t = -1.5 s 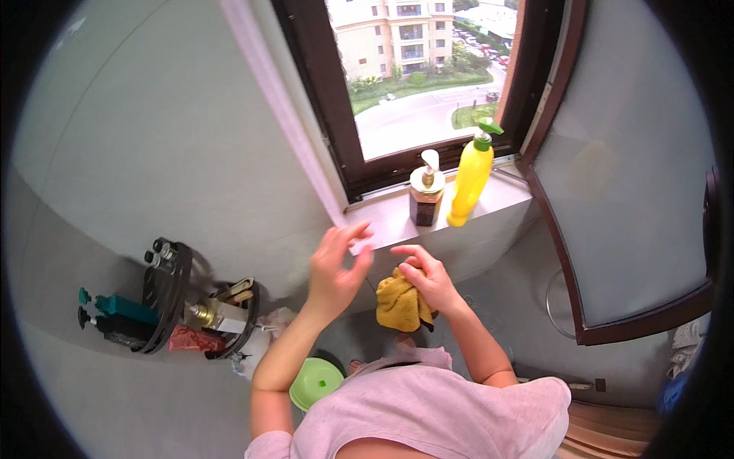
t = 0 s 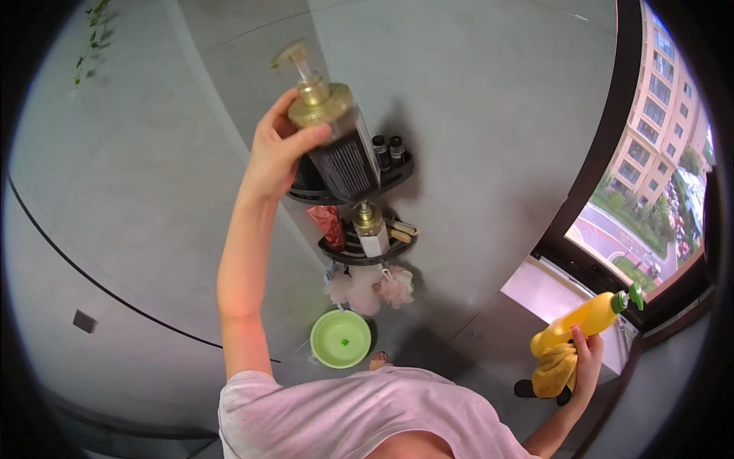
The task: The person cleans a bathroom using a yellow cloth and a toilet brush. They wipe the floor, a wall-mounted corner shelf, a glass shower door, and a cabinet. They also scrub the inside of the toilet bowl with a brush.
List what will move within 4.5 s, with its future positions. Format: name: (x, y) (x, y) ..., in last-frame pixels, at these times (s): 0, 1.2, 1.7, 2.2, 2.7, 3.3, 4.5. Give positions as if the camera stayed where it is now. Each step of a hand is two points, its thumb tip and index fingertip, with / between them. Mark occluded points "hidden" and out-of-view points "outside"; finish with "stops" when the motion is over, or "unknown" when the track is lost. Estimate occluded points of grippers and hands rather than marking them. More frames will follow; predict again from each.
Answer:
yellow bottle with green pump: (579, 322) (445, 215) (332, 81) (286, 19) (317, 77) (329, 110) (320, 107)
yellow and grey cloth: (553, 372) (445, 313) (397, 254) (392, 241) (386, 240) (392, 254) (402, 288)
left hand: (329, 130)/(318, 89) (438, 202)/(434, 139) outside outside (298, 15)/(305, 9) (321, 63)/(329, 59) (355, 281)/(364, 264)
right hand: (578, 328)/(575, 325) (425, 258)/(452, 270) (395, 188)/(392, 151) (386, 187)/(388, 163) (377, 189)/(381, 164) (389, 203)/(390, 190) (450, 247)/(436, 236)

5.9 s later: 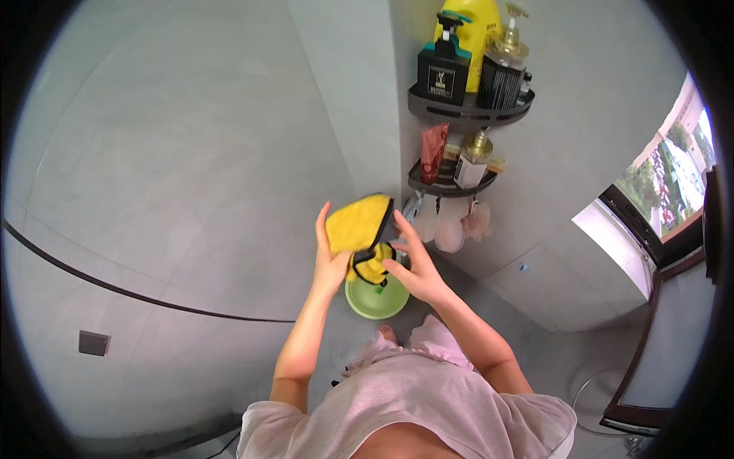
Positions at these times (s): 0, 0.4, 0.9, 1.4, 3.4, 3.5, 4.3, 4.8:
yellow and grey cloth: (362, 233) outside (391, 159) (344, 85) (89, 372) (93, 376) outside hidden
left hand: (350, 242)/(337, 206) outside (394, 174)/(384, 152) (290, 117)/(308, 64) (163, 428)/(160, 421) (163, 431)/(161, 423) outside outside
right hand: (387, 263)/(397, 214) (431, 225)/(420, 220) (433, 207)/(422, 205) (333, 122)/(346, 65) (93, 365)/(81, 371) (97, 371)/(85, 374) outside/(111, 451) unknown

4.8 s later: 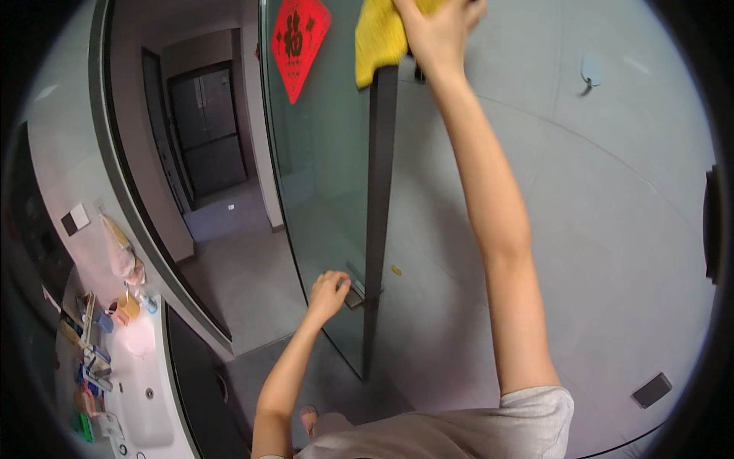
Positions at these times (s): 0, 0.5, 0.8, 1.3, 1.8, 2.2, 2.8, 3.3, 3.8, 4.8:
yellow and grey cloth: (388, 32) (386, 256) (386, 260) (380, 272) (360, 296) (363, 300) (351, 293) (327, 259) (274, 167) (293, 92)
frosted glass door with red decoration: (327, 184) (345, 174) (344, 188) (339, 193) (335, 195) (339, 184) (342, 175) (302, 154) (302, 154) (301, 134)
left hand: (348, 283)/(346, 277) (349, 302)/(353, 296) (349, 298)/(353, 293) (337, 297)/(347, 284) (338, 282)/(345, 273) (341, 283)/(345, 281) (342, 284)/(345, 281) (306, 246)/(342, 239) (268, 145)/(269, 142) (302, 98)/(292, 75)
right hand: outside (375, 256)/(419, 241) (379, 257)/(422, 244) (378, 273)/(412, 265) (353, 304)/(360, 283) (357, 306)/(369, 293) (343, 296)/(354, 281) (336, 262)/(354, 257) (392, 179)/(420, 169) (427, 175)/(427, 187)

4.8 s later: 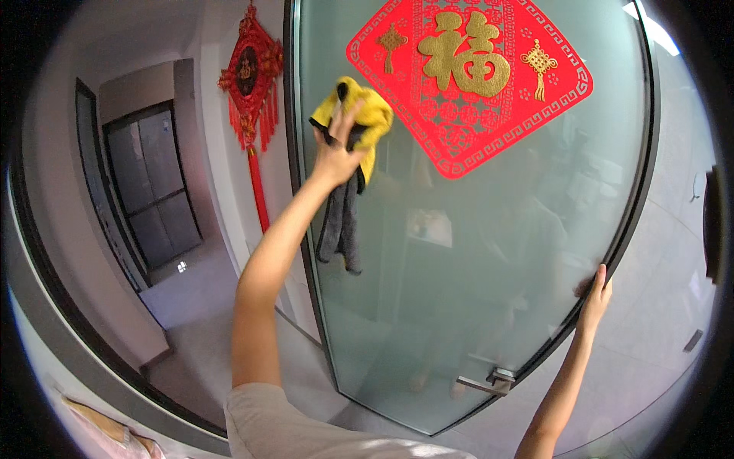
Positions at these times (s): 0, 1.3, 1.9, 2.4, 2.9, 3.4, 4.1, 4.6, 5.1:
yellow and grey cloth: (351, 135) (590, 235) (463, 242) (355, 253) (395, 297) (370, 313) (468, 369) (406, 370) (473, 395)
frosted glass door with red decoration: (459, 229) (508, 252) (474, 267) (462, 261) (456, 262) (449, 270) (462, 273) (447, 283) (445, 316)
left hand: (368, 147)/(351, 106) (587, 271)/(622, 245) (467, 260)/(486, 232) (377, 255)/(348, 237) (412, 305)/(386, 276) (398, 323)/(374, 298) (480, 373)/(495, 374) (418, 384)/(419, 366) (460, 394)/(476, 393)
right hand: (604, 264)/(593, 272) (605, 275)/(584, 271) (607, 279)/(581, 278) (618, 283)/(599, 275) (602, 322)/(590, 310) (582, 345)/(570, 336) (574, 336)/(553, 327) (525, 374)/(518, 364) (497, 392)/(506, 379)

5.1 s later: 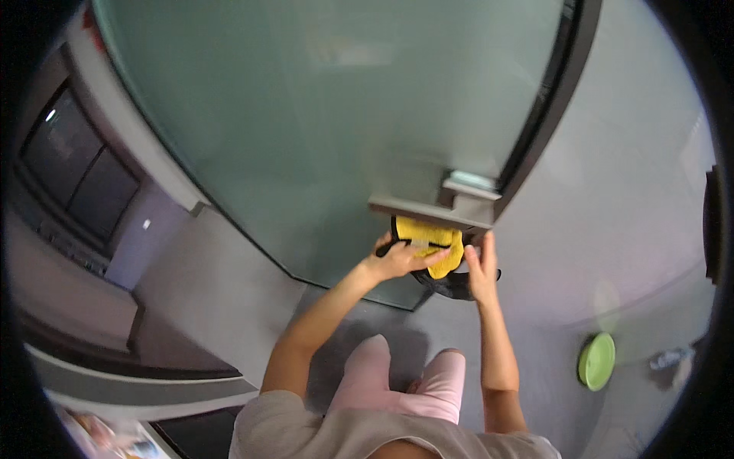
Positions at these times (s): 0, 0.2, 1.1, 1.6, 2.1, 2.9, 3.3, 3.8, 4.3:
yellow and grey cloth: (434, 250) (336, 201) (318, 207) (322, 211) (323, 241) (252, 234) (388, 266) (322, 244) (290, 274)
frosted glass door with red decoration: (344, 120) (352, 166) (354, 203) (351, 202) (349, 205) (342, 219) (353, 218) (351, 210) (349, 244)
left hand: (413, 252)/(437, 246) (339, 202)/(349, 193) (340, 208)/(303, 198) (335, 214)/(316, 202) (340, 241)/(318, 233) (251, 226)/(246, 226) (405, 269)/(394, 258) (329, 240)/(311, 237) (281, 262)/(291, 253)
right hand: (470, 242)/(482, 220) (476, 229)/(490, 207) (487, 218)/(495, 198) (489, 216)/(498, 194) (484, 218)/(489, 199) (498, 217)/(495, 203) (500, 214)/(495, 202) (517, 212)/(515, 200) (474, 257)/(487, 243)

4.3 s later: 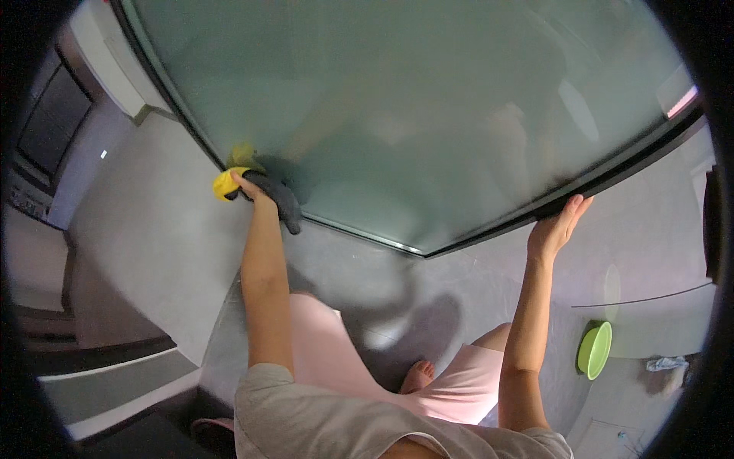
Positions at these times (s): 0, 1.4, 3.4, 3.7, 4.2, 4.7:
yellow and grey cloth: (250, 189) (580, 271) (609, 156) hidden hidden hidden
left hand: (238, 169)/(257, 159) (617, 244)/(614, 233) unknown
right hand: (583, 204)/(589, 189) (583, 283)/(585, 269) (613, 147)/(609, 122) unknown

